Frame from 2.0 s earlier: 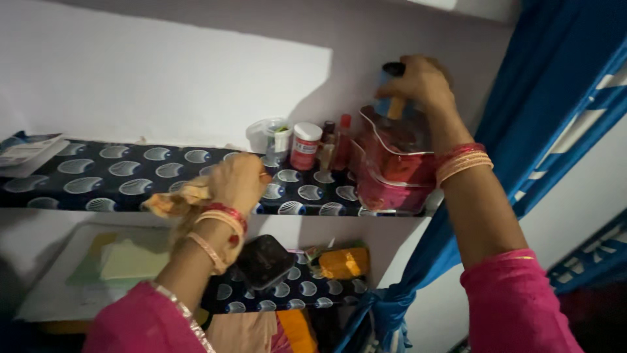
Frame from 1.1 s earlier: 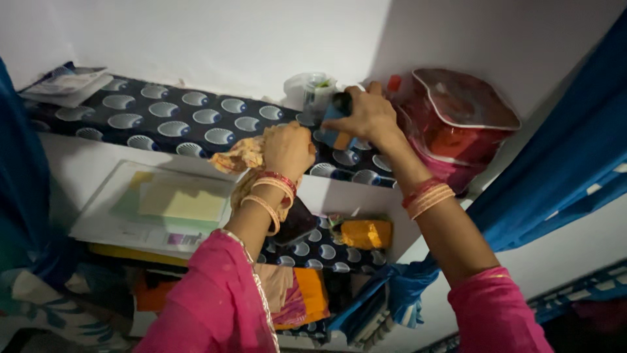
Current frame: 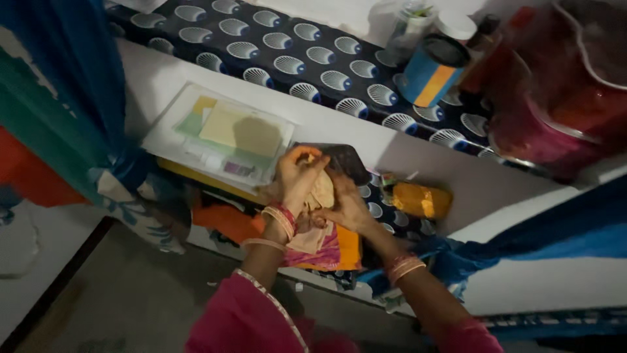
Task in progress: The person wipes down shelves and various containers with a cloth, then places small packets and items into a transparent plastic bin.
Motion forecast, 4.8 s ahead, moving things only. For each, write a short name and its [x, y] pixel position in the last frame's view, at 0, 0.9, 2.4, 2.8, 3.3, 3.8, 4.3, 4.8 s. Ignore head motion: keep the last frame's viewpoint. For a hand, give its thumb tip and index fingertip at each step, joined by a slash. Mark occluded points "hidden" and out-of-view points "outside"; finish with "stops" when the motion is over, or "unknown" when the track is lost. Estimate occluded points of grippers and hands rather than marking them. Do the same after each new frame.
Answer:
beige wiping cloth: [315, 194] [279, 219] [292, 227] [280, 221] [261, 224] [267, 230] [259, 201] [264, 202]
dark plastic lid: [343, 162] [335, 158] [336, 158] [350, 143] [383, 185] [374, 194] [368, 185] [368, 185]
small pink, blue and green packets: hidden hidden hidden [332, 182] [332, 182] [332, 182] [313, 183] [309, 176]
left hand: [327, 159]/[320, 156] [316, 190]/[316, 184] [318, 185]/[317, 176] [322, 203]/[320, 191] [300, 202]/[301, 188] [295, 200]/[289, 190] [271, 169]/[252, 150] [269, 188]/[246, 151]
right hand: [313, 212]/[328, 164] [318, 193]/[333, 180] [318, 184]/[329, 187] [353, 167]/[358, 162] [396, 193]/[399, 196] [375, 205]/[398, 206] [317, 196]/[306, 173] [319, 196]/[304, 176]

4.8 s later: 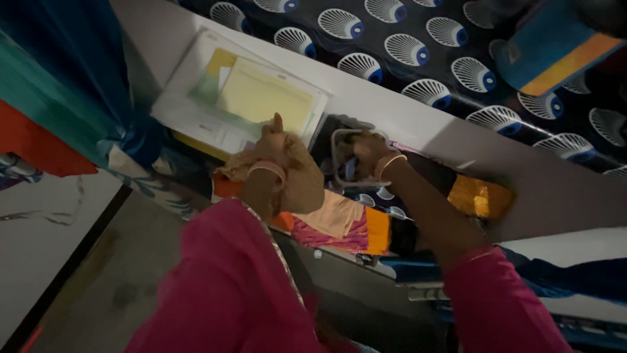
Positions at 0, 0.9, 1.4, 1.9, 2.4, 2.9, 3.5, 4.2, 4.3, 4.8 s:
transparent plastic bin: [358, 158] [358, 158] [358, 158] [358, 158] [358, 152] [339, 135] [345, 137] [364, 142] stops
small pink, blue and green packets: [352, 167] [409, 155] [400, 161] [403, 165] [407, 169] stops
left hand: [298, 161]/[274, 115] [285, 127]/[267, 114] [301, 154]/[273, 112] [297, 154]/[273, 111] [286, 140]/[273, 109] [287, 150]/[268, 109] [275, 114]/[265, 125] [284, 133]/[267, 114] [282, 116]/[266, 118] [295, 134]/[264, 119]
right hand: [355, 177]/[340, 152] [401, 154]/[417, 133] [398, 146]/[402, 126] [363, 177]/[338, 147] [347, 185]/[340, 169] [334, 151]/[342, 134] [347, 160]/[351, 150] [385, 163]/[388, 158] [387, 164]/[385, 153] [387, 159]/[380, 150]

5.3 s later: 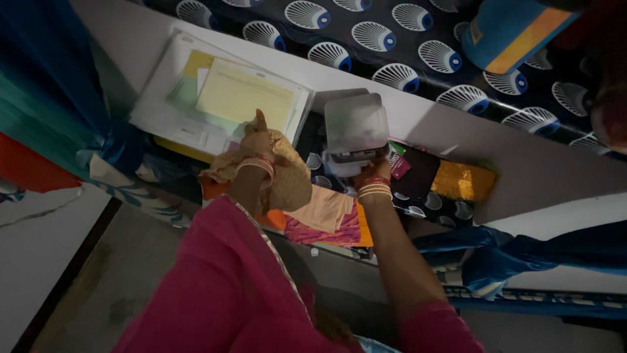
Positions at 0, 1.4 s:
beige wiping cloth: [281, 174] [287, 187]
left hand: [285, 160]/[257, 109] [282, 135]/[275, 145]
right hand: [357, 168]/[358, 163] [389, 147]/[383, 137]

